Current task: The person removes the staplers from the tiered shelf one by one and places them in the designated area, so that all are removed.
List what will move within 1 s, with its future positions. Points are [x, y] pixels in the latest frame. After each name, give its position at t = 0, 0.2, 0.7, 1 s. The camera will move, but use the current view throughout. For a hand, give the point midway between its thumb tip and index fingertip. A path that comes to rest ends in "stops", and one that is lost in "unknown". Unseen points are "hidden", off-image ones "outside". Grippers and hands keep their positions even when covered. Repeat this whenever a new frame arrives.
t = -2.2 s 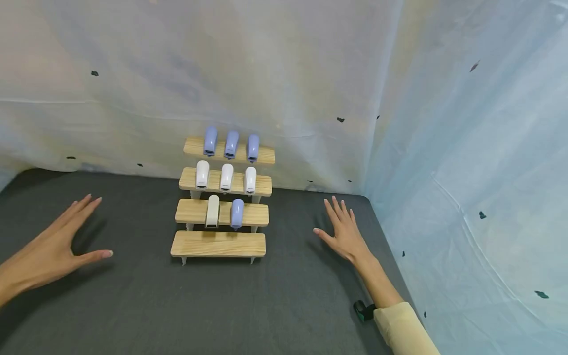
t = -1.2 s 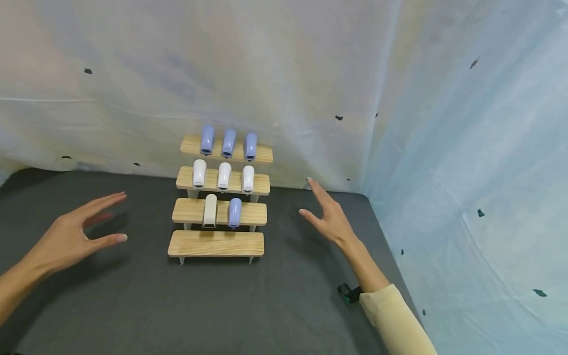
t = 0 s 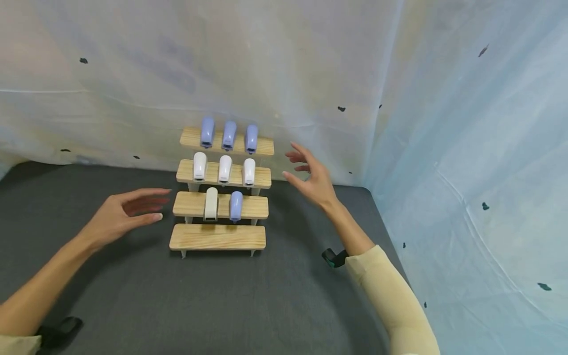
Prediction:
left hand: [158, 204] [164, 204] [173, 204] [178, 204]
right hand: [284, 159] [279, 156] [267, 146] [263, 141]

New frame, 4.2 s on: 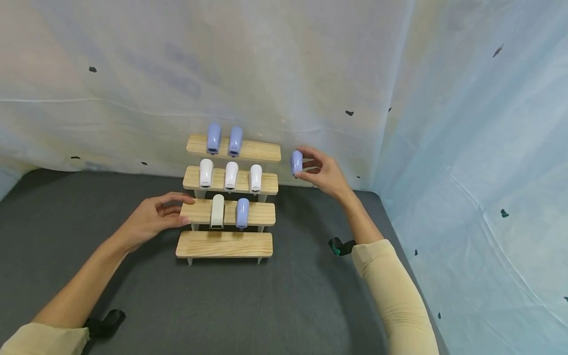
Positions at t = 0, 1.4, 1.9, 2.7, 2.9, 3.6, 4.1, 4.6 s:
lavender-blue mini stapler: [296, 164] [295, 185] [294, 190] stops
right hand: [293, 162] [292, 184] [291, 189] [291, 191] [292, 191] [295, 182] [297, 176] [293, 165]

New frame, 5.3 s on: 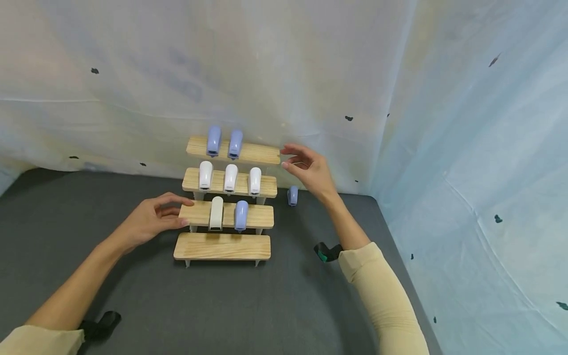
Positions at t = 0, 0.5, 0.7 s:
right hand: [281, 156] [262, 145] unknown

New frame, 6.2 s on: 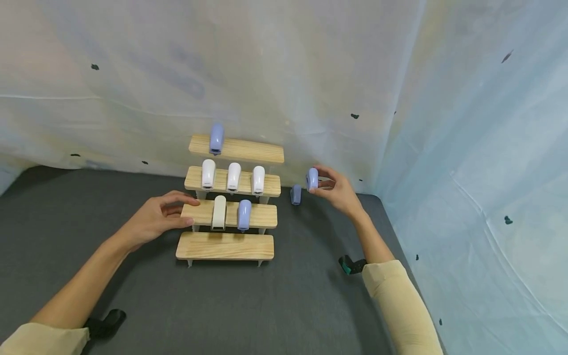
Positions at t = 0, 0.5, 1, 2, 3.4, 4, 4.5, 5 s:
lavender-blue mini stapler: [312, 179] [313, 187] [312, 190] [308, 195] stops
right hand: [308, 179] [310, 186] [308, 188] [304, 194] [313, 188] [311, 176] [304, 167] [293, 161]

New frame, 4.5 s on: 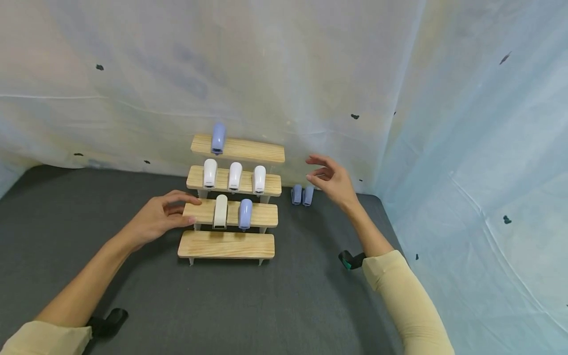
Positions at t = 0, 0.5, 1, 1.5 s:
right hand: [305, 167] [294, 161] [277, 154] [260, 149]

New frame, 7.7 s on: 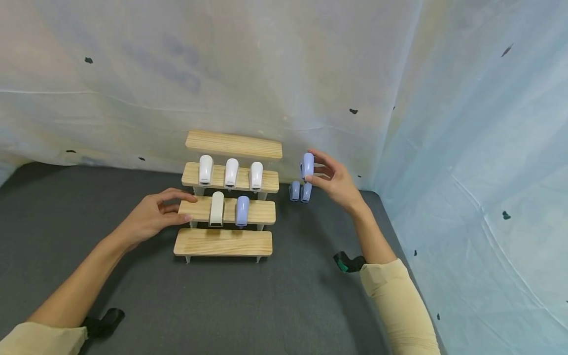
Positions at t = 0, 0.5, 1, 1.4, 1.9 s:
lavender-blue mini stapler: [307, 166] [315, 175] [318, 178] [320, 182] [318, 187]
right hand: [303, 164] [311, 172] [314, 176] [316, 181] [315, 186]

